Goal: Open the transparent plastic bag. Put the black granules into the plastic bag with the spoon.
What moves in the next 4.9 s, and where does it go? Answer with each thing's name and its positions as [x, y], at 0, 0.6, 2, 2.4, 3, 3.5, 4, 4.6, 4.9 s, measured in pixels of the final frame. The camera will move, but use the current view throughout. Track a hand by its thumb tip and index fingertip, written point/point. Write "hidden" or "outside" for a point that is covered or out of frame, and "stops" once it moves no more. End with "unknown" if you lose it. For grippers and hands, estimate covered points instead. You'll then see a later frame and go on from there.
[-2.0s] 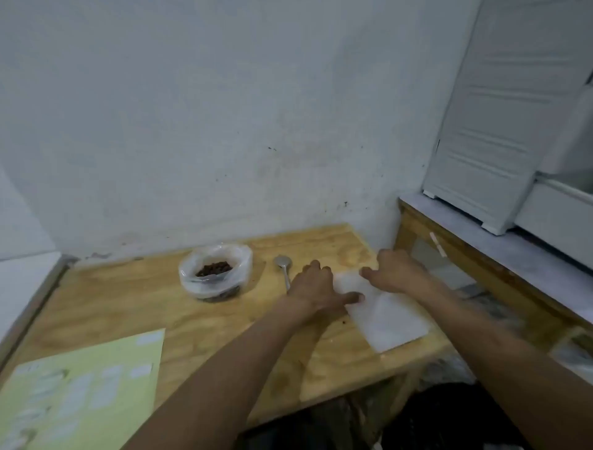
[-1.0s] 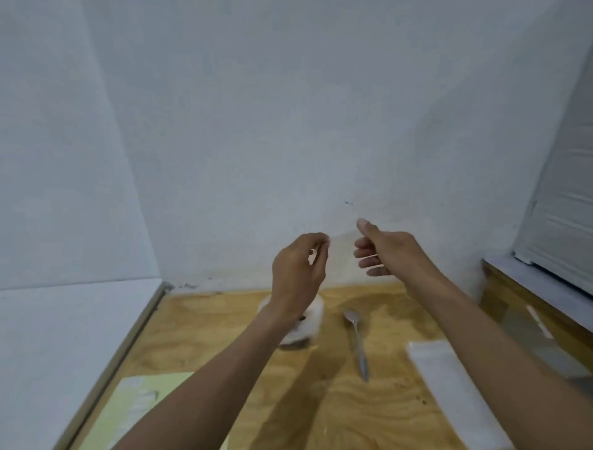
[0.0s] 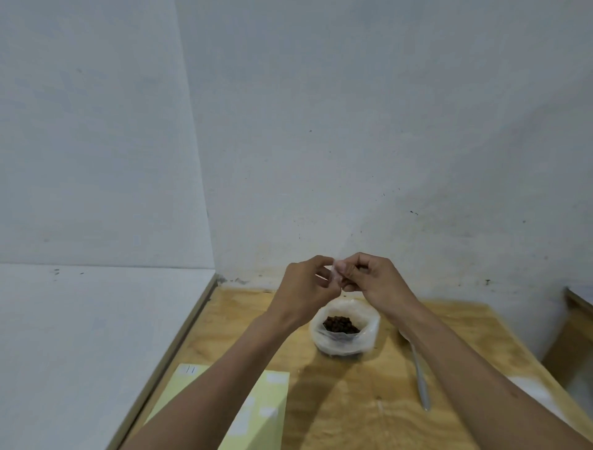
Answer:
transparent zip bag: [337, 282] [326, 287] [321, 281] [320, 285] [326, 294] [331, 303] [308, 312] [300, 323] [294, 325]
metal spoon: [418, 371] [418, 371] [418, 371] [418, 371] [418, 371] [434, 332] [377, 305] [366, 321] [370, 314]
left hand: [341, 274]/[336, 263] [312, 275]/[315, 282] [349, 310]/[338, 249] [348, 312]/[335, 258] [350, 309]/[330, 259] [355, 318]/[326, 265] [329, 322]/[308, 270] [324, 334]/[307, 280] [321, 335]/[304, 284]
right hand: [338, 263]/[337, 275] [338, 273]/[342, 284] [332, 281]/[329, 280] [330, 286]/[331, 286] [401, 310]/[412, 320] [430, 323]/[444, 343] [387, 296]/[385, 305] [379, 310]/[374, 318] [385, 305]/[384, 311]

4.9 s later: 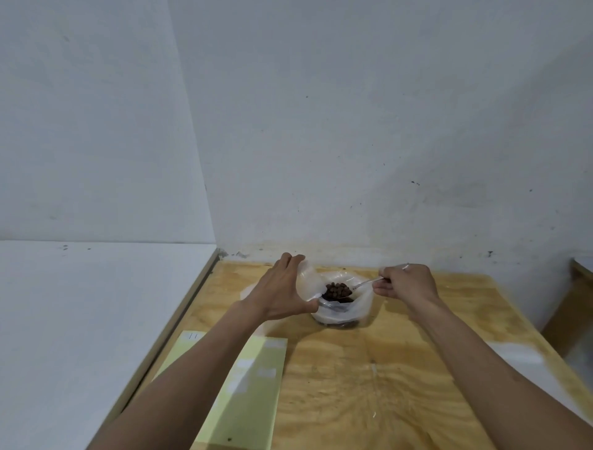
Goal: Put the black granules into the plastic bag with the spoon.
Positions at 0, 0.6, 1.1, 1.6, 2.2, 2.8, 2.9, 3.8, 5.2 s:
transparent zip bag: [292, 292] [281, 300] [273, 303] [270, 310] [282, 305] [280, 303] [278, 301] [273, 303] [270, 300]
metal spoon: [368, 282] [363, 253] [341, 249] [366, 282] [363, 274] [356, 252] [351, 251] [362, 274] [343, 244]
left hand: [319, 302]/[303, 254] [313, 290]/[296, 252] [305, 285]/[288, 256] [308, 290]/[295, 268] [319, 286]/[303, 254] [311, 285]/[296, 251] [309, 284]/[296, 254] [308, 284]/[296, 257] [302, 278]/[291, 257]
right hand: [383, 274]/[382, 280] [377, 243]/[377, 249] [355, 237]/[352, 243] [381, 260]/[376, 271] [381, 268]/[376, 277] [370, 242]/[367, 249] [364, 240]/[360, 247] [377, 257]/[372, 267] [360, 232]/[354, 239]

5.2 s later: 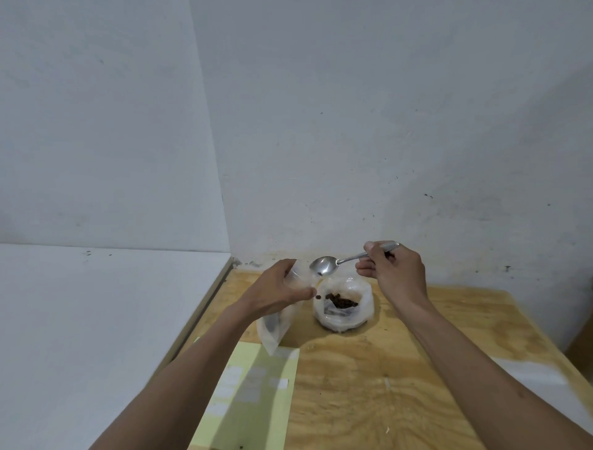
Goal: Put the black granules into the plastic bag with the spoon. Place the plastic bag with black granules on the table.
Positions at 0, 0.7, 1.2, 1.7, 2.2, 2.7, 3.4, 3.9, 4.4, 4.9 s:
transparent zip bag: [282, 311] [286, 297] [300, 285] [295, 286] [310, 297] [311, 306] [253, 289] [257, 273] [258, 286] [253, 295]
metal spoon: [355, 257] [360, 288] [358, 318] stops
left hand: [313, 290]/[303, 269] [314, 269]/[299, 256] [319, 238]/[303, 236] [306, 243]/[308, 244] [315, 253]/[314, 260] [314, 260]/[315, 265] [253, 242]/[253, 245] [244, 270]/[244, 262] [241, 286]/[238, 277] [231, 299]/[233, 301]
right hand: [371, 245]/[366, 253] [358, 286]/[355, 281] [368, 293]/[350, 275] [330, 273]/[331, 278] [326, 260]/[328, 265] [323, 263]/[323, 272] [289, 266]/[287, 272] [278, 271]/[281, 258] [279, 287]/[282, 278] [278, 294]/[281, 295]

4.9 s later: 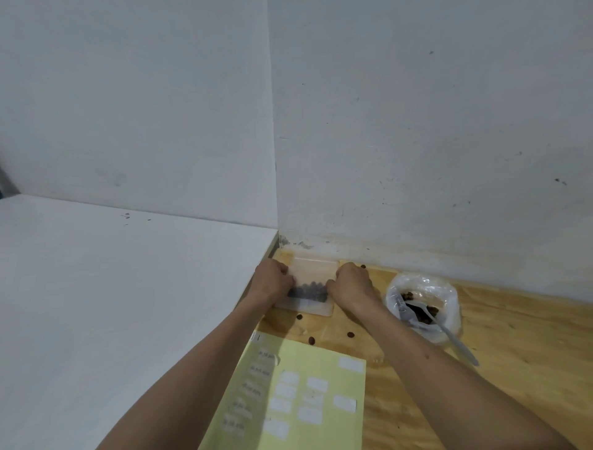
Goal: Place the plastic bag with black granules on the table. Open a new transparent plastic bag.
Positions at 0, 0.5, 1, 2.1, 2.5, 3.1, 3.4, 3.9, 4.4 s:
transparent zip bag: hidden hidden outside outside [559, 270] [517, 277] [479, 275] [454, 256] [447, 245]
left hand: [281, 285]/[285, 289] [319, 253]/[313, 246] outside/[568, 316] outside [558, 283]/[527, 261] [468, 253]/[468, 256] [445, 251]/[450, 259] [487, 291]/[457, 196] [456, 287]/[427, 195]
right hand: [336, 285]/[342, 288] [368, 264]/[375, 278] outside outside [551, 251]/[545, 263] [484, 244]/[484, 261] [483, 257]/[511, 267] [487, 252]/[509, 248] [457, 227]/[468, 228]

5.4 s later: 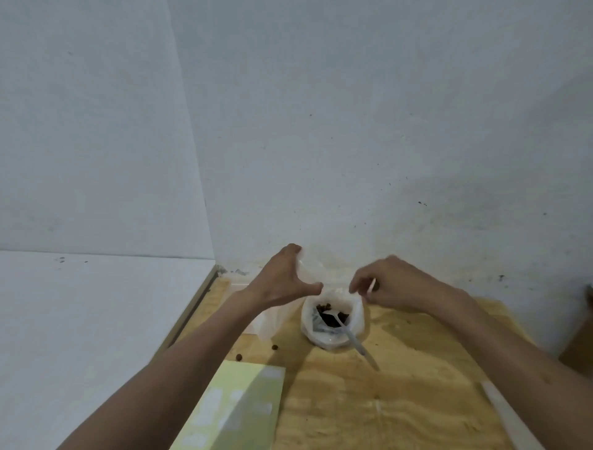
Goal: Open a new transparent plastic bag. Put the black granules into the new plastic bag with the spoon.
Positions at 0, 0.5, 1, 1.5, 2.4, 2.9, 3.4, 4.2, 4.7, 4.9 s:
transparent zip bag: [285, 295] [286, 331] [298, 324] [300, 316] [284, 311] [300, 329] [292, 321] [289, 321] [313, 318] [305, 323]
metal spoon: [351, 338] [353, 303] [365, 315] [382, 297] [346, 249] [372, 305] [377, 297] [360, 256] [375, 305] [380, 309]
left hand: [323, 285]/[302, 251] [329, 313]/[308, 305] [341, 303]/[316, 284] [339, 302]/[320, 269] [322, 296]/[303, 263] [346, 313]/[319, 284] [333, 304]/[310, 274] [330, 302]/[305, 276] [352, 301]/[328, 273] [345, 307]/[323, 280]
right hand: [366, 297]/[349, 292] [359, 292]/[365, 298] [384, 307]/[373, 322] [412, 286]/[399, 300] [370, 244]/[360, 253] [392, 290]/[393, 311] [406, 293]/[393, 303] [383, 242]/[381, 262] [400, 295]/[398, 320] [403, 300]/[391, 320]

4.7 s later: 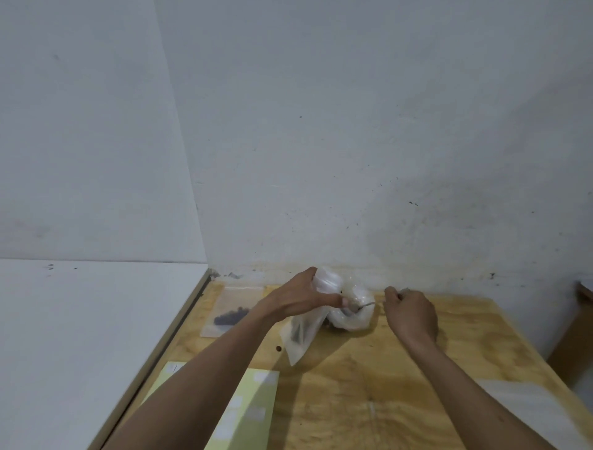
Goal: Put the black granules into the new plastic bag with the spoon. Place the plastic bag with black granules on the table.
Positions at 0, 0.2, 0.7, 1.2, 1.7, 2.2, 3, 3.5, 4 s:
transparent zip bag: [308, 317] [300, 322] [285, 317] [276, 314] [274, 302] [289, 302] [287, 303] [297, 307] [280, 304]
metal spoon: [370, 303] [375, 307] [366, 270] [339, 259] [355, 265] [351, 320] [353, 328] stops
left hand: [346, 299]/[323, 273] [339, 306]/[318, 280] [320, 299]/[303, 274] [314, 294]/[298, 277] [307, 275]/[290, 264] [308, 247]/[303, 255] [288, 255]/[291, 261] [294, 257]/[297, 264] [277, 253]/[280, 259]
right hand: [395, 293]/[392, 317] [398, 297]/[386, 318] [396, 262]/[381, 275] [368, 255]/[355, 266] [373, 259]/[369, 270] [382, 350]/[362, 336] [306, 269]/[310, 265] [306, 264]/[308, 268] [304, 268]/[311, 279]

